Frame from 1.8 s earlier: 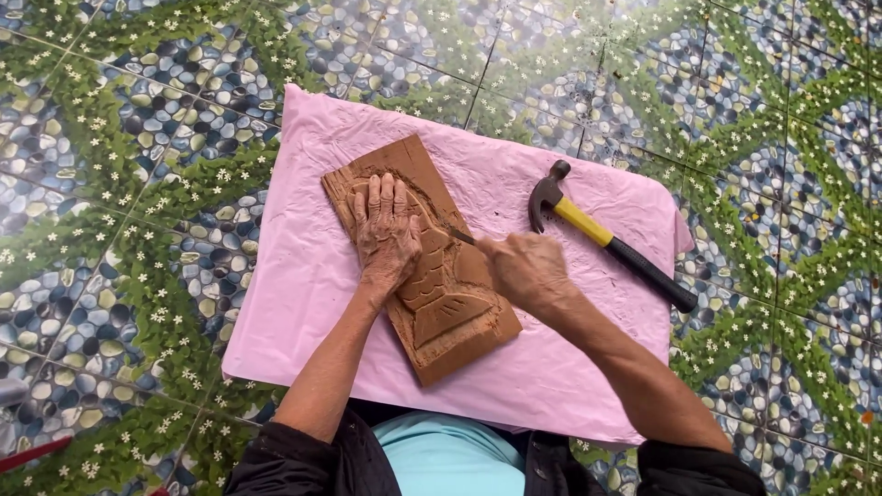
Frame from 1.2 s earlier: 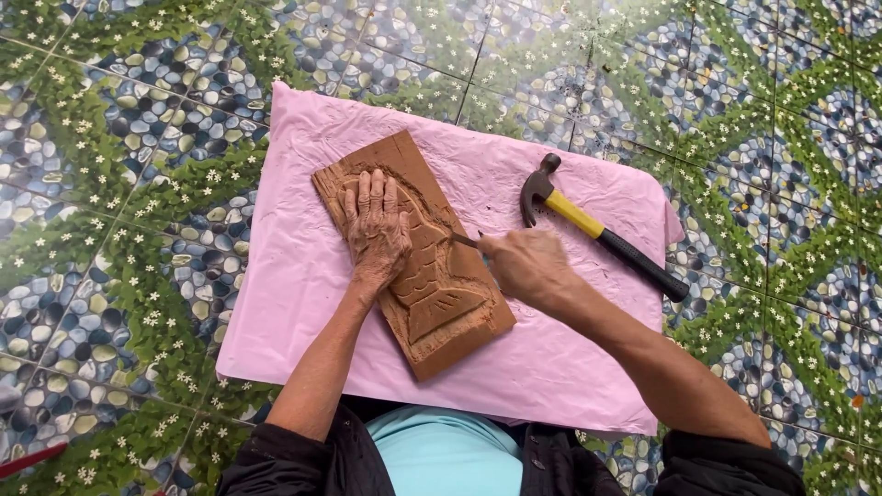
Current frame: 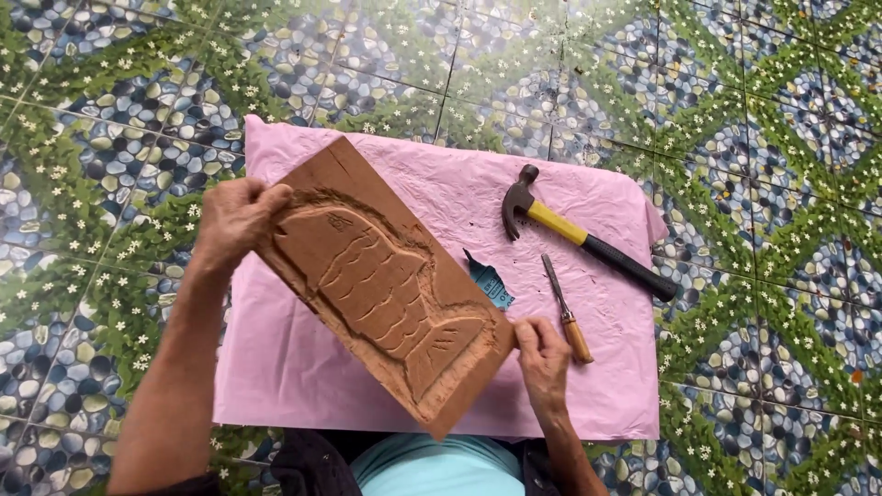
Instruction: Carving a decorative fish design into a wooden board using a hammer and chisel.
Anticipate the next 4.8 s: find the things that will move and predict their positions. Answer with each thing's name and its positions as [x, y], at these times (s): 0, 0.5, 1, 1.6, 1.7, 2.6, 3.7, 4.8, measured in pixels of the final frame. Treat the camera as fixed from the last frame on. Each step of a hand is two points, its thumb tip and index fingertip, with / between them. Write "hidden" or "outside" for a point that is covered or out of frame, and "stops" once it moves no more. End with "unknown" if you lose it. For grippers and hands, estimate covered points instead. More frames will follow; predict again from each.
wooden board with carved fish: [383, 287] [418, 324] [365, 249] [335, 258] [334, 257] [338, 272] [387, 269] [401, 269]
blue sandpaper scrap: [488, 281] [488, 281] [488, 281] [483, 279] [483, 281] [496, 278] [452, 201] [389, 195]
left hand: [288, 192]/[283, 209] [274, 191]/[275, 207] [249, 160]/[249, 185] [187, 196]/[196, 231] [189, 202]/[194, 221] [197, 224]/[205, 252] [467, 336]/[458, 314] [465, 352]/[464, 315]
right hand: [519, 328]/[512, 327] [621, 368]/[611, 373] [509, 313]/[509, 301] [495, 283]/[492, 276] [497, 278]/[494, 275] [512, 292]/[494, 272] [480, 215]/[477, 213] [417, 193]/[410, 196]

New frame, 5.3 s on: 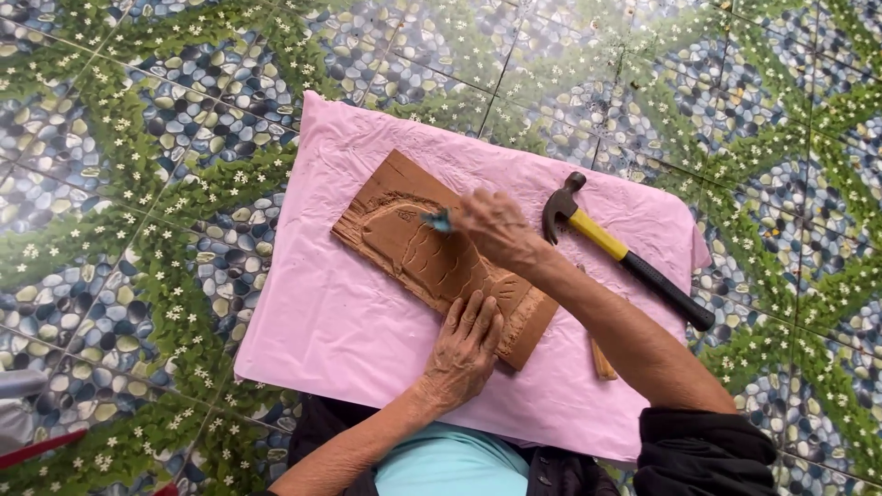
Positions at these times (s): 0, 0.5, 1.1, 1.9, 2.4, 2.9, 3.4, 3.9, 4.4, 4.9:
wooden board with carved fish: [446, 260] [446, 260] [446, 260] [446, 260] [446, 260] [465, 255] [458, 258] [420, 268] [352, 281] [400, 253]
blue sandpaper scrap: [440, 220] [414, 211] [342, 240] [472, 203] [624, 259] [643, 280] [631, 300] stops
left hand: [493, 348]/[501, 311] [496, 342]/[487, 305] [492, 336]/[484, 304] [509, 355]/[517, 339] [431, 290]/[436, 278] [383, 243]/[363, 215] [367, 225]/[361, 211] [277, 221]/[297, 210] [182, 186]/[238, 176] [339, 235]/[345, 219]
right hand: [464, 210]/[461, 211] [444, 206]/[439, 214] [372, 237]/[367, 241] [490, 201]/[491, 206] [631, 272]/[626, 263] [617, 308]/[634, 278] [545, 320]/[576, 298] [534, 360]/[540, 323] [477, 395]/[481, 346] [478, 363]/[480, 327]

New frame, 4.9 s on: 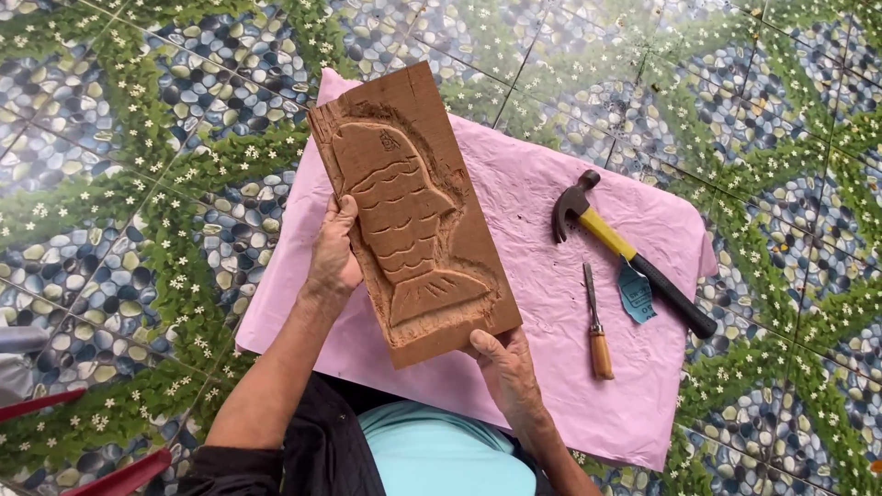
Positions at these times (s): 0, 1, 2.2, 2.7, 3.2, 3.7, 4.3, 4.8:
wooden board with carved fish: [413, 218] [439, 219] [401, 145] [441, 243] [443, 244] [446, 240] [466, 248] [466, 248]
yellow and black claw hammer: [630, 255] [630, 255] [630, 255] [630, 255] [630, 255] [625, 249] [632, 249] [678, 261]
left hand: [349, 201]/[356, 185] [387, 175]/[390, 173] [337, 190]/[344, 178] [386, 274]/[389, 279] [391, 272]/[393, 279] [411, 266]/[410, 260] [426, 312]/[420, 334] [612, 369]/[622, 366]
right hand: [477, 340]/[482, 305] [485, 329]/[498, 299] [561, 196]/[574, 173] [565, 246]/[565, 228] [549, 239]/[545, 227] [611, 252]/[617, 237] [603, 243]/[618, 242] [657, 251]/[656, 247]

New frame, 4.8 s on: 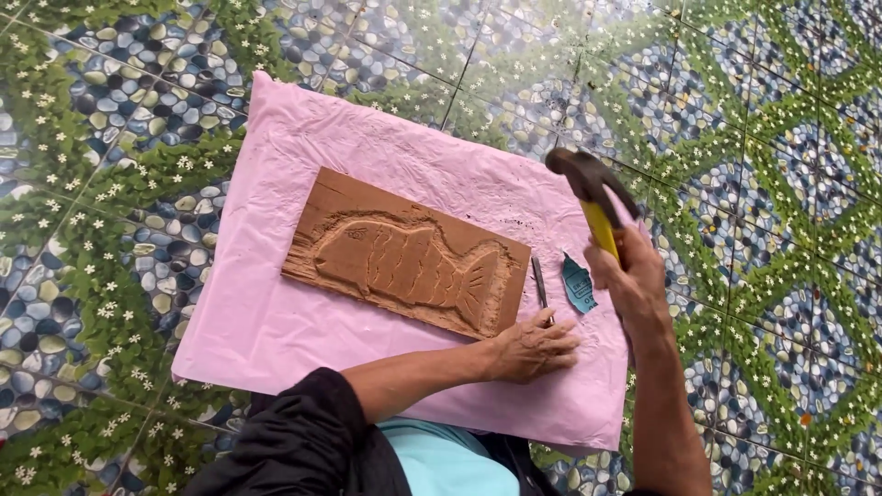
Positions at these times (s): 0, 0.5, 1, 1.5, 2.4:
chisel with wooden handle: [546, 311] [546, 288] [401, 165] [401, 178] [396, 182]
yellow and black claw hammer: [609, 255] [652, 324] [503, 331] [491, 341] [494, 344]
left hand: [559, 360]/[568, 356] [577, 322]/[583, 332] [421, 144]/[424, 128] [414, 130]/[426, 128] [414, 150]/[407, 132]
right hand: [590, 246]/[589, 242] [655, 314]/[638, 292] [494, 307]/[484, 292] [480, 312]/[470, 302] [485, 316]/[474, 305]

